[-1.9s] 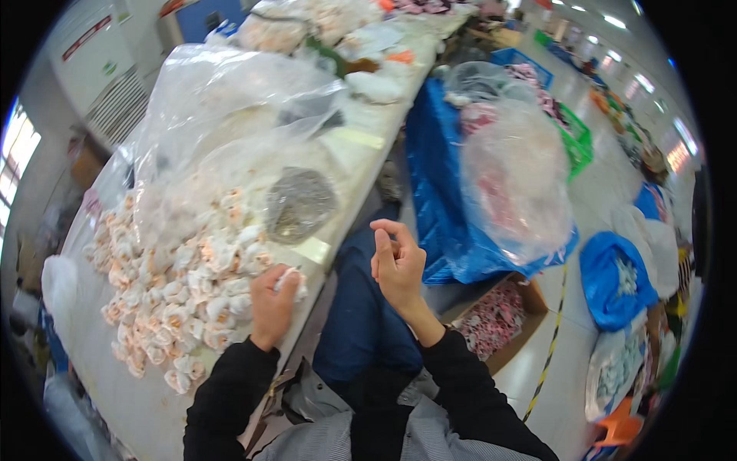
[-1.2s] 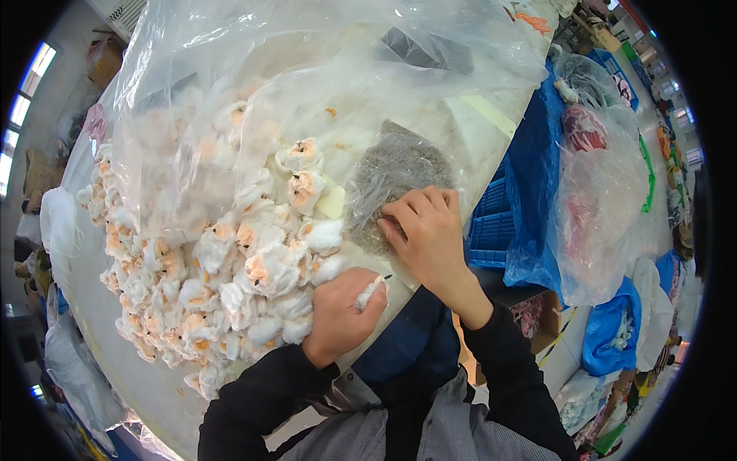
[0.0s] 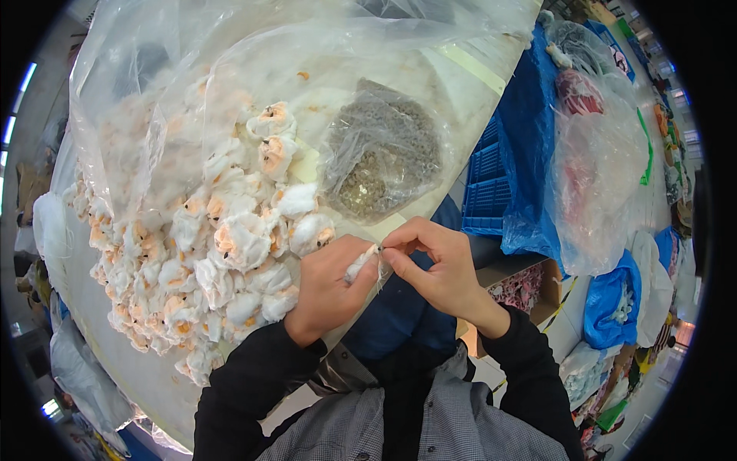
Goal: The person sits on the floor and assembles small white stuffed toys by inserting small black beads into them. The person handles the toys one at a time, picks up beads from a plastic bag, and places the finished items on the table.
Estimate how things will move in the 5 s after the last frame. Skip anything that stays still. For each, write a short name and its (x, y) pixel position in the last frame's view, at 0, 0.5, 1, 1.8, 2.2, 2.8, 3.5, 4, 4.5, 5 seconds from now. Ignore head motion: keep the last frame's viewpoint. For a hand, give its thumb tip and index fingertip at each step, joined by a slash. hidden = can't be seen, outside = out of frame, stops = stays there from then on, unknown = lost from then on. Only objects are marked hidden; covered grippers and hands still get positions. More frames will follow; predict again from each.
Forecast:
small white and peach plush toy: (362, 264) (364, 265) (372, 269) (338, 137) hidden hidden hidden hidden hidden hidden
small white and peach plush toy: (271, 121) (271, 121) (271, 121) (271, 121) (275, 124) (281, 128) (362, 216) (359, 241) (347, 252) (348, 228)
left hand: (375, 262)/(376, 251) (379, 265)/(376, 253) (389, 271)/(381, 259) (373, 230)/(369, 209) (395, 263)/(395, 249) (397, 268)/(399, 260) (379, 267)/(361, 228) (349, 257)/(339, 234) (356, 263)/(341, 221) (344, 241)/(331, 208)
right hand: (387, 257)/(388, 248) (387, 260)/(388, 254) (389, 265)/(387, 256) (353, 104)/(368, 100) (205, 134)/(230, 118) (271, 133)/(284, 122) (390, 223)/(394, 218) (368, 253)/(369, 232) (364, 246)/(369, 240) (357, 259)/(366, 247)

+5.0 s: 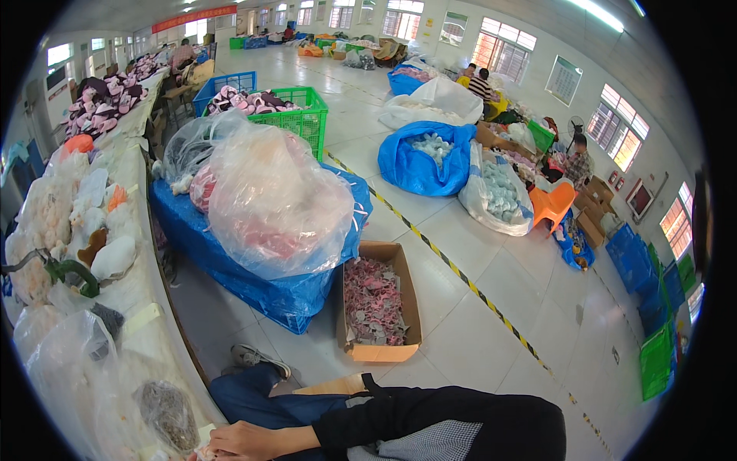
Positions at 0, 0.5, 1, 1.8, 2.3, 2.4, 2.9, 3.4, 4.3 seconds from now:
small white and peach plush toy: (205, 453) (210, 455) (231, 460) outside stops
left hand: (213, 458)/(198, 452) (213, 457)/(197, 452) (235, 451)/(231, 450) (223, 454)/(221, 452) stops
right hand: (220, 459)/(220, 450) (220, 454)/(220, 446) (233, 451)/(230, 447) (193, 430)/(188, 426) (192, 438)/(174, 421) (191, 437)/(172, 418) (187, 432)/(180, 427) stops

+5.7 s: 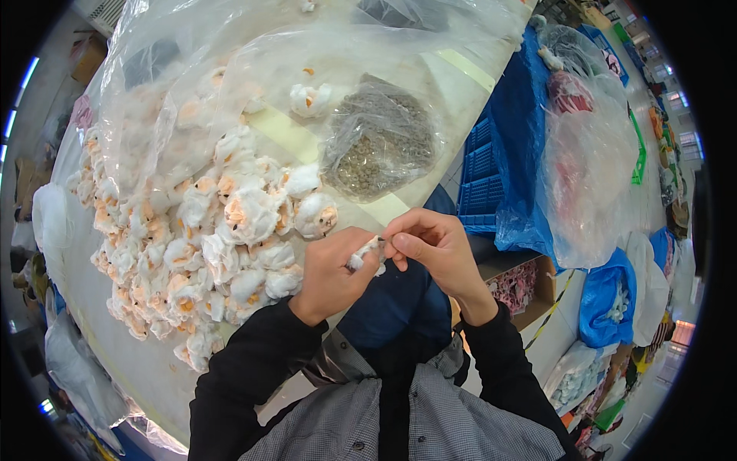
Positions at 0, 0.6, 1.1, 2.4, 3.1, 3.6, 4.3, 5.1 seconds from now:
small white and peach plush toy: (367, 255) (371, 258) (372, 258) (372, 227) (368, 230) (368, 231) (369, 260) (350, 242)
left hand: (374, 249)/(376, 238) (380, 256)/(381, 247) (380, 256)/(379, 248) (369, 244)/(368, 225) (359, 235)/(358, 227) (362, 236)/(357, 216) (380, 259)/(380, 249) (360, 234)/(357, 234)
right hand: (397, 238)/(385, 233) (393, 250)/(392, 243) (391, 249)/(392, 244) (387, 240)/(397, 227) (376, 242)/(389, 245) (377, 243)/(385, 241) (388, 250)/(393, 251) (395, 196)/(398, 189)

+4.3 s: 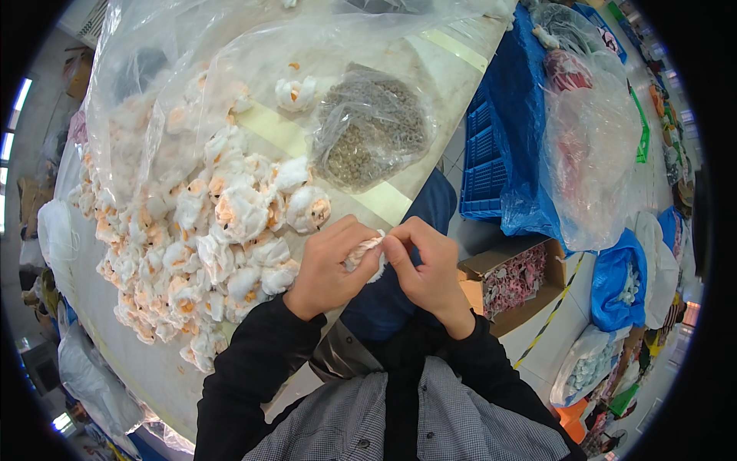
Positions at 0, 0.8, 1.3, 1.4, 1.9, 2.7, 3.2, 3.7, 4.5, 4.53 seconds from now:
small white and peach plush toy: (365, 252) (344, 235) (345, 237) (346, 237) (351, 239) (358, 249) (324, 163) hidden hidden hidden
left hand: (376, 250)/(375, 241) (353, 226)/(351, 226) (353, 229)/(352, 226) (353, 228)/(352, 226) (357, 234)/(355, 227) (367, 245)/(367, 235) (352, 219)/(335, 185) (375, 229)/(370, 198) (390, 235)/(387, 203) (393, 235)/(392, 204)
right hand: (383, 241)/(389, 242) (387, 185)/(390, 177) (372, 224)/(367, 219) (371, 226)/(366, 220) (376, 229)/(376, 218) (383, 241)/(376, 234) (351, 126)/(351, 123) (232, 30)/(267, 25) (233, 99)/(237, 101) (240, 97)/(243, 98)

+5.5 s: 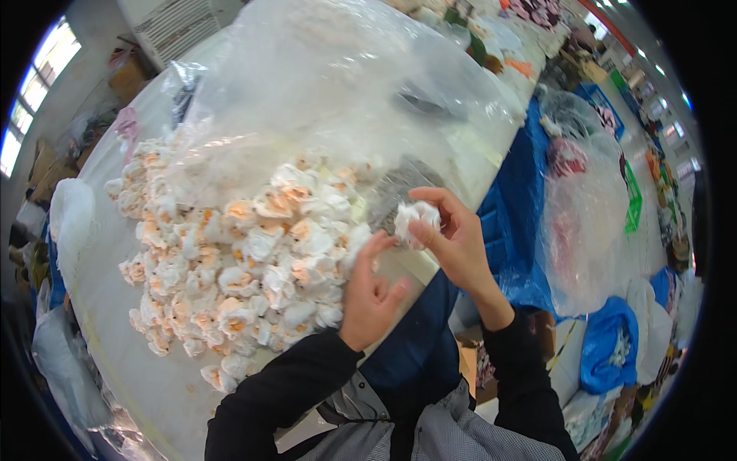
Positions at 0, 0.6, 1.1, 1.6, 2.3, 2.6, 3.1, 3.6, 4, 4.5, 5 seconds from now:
small white and peach plush toy: (416, 222) (413, 274) (404, 270) (403, 285) (401, 291) (394, 282) stops
left hand: (401, 287)/(380, 234) (408, 287)/(403, 253) (398, 280)/(402, 263) (402, 293)/(411, 274) (409, 292)/(410, 281) (398, 281)/(394, 273) stops
right hand: (411, 225)/(413, 197) (422, 263)/(415, 260) (434, 265)/(441, 260) (413, 284)/(411, 291) (413, 287)/(416, 289) (403, 244)/(410, 242) (398, 245)/(406, 239) (419, 238)/(426, 229) (421, 240)/(424, 233) (426, 251)/(431, 247) (418, 277)/(420, 272)

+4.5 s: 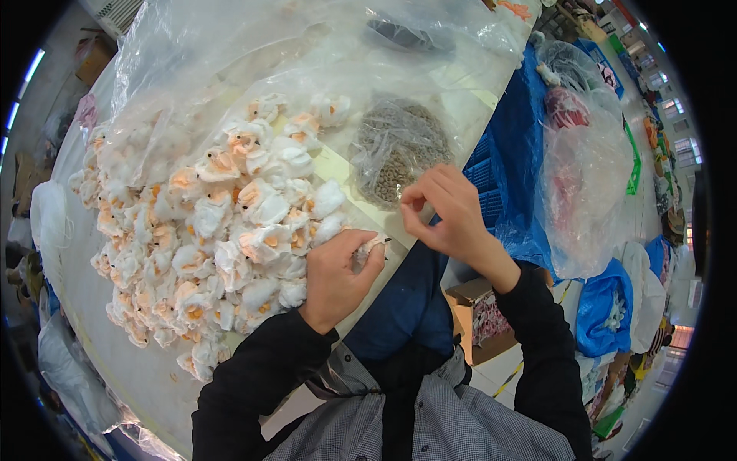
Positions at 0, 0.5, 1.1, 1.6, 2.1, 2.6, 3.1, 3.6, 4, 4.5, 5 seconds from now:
small white and peach plush toy: (368, 249) (366, 251) (368, 251) (369, 256) (371, 258) (355, 246) (347, 232) (344, 224) (355, 240) (393, 230) (389, 226)
left hand: (377, 247)/(374, 236) (374, 247)/(371, 239) (377, 247)/(373, 239) (378, 251)/(377, 242) (377, 250)/(378, 244) (362, 240)/(356, 236) (361, 231)/(352, 219) (362, 223)/(353, 207) (363, 237)/(363, 226) (390, 263)/(372, 204) (386, 263)/(390, 238)
right hand: (408, 207)/(413, 204) (398, 240)/(400, 235) (392, 252)/(397, 244) (391, 251)/(393, 244) (386, 253)/(393, 248) (374, 248)/(383, 245) (390, 235)/(389, 241) (400, 230)/(393, 238) (384, 244)/(386, 237) (395, 223)/(390, 224) (386, 215)/(390, 227)

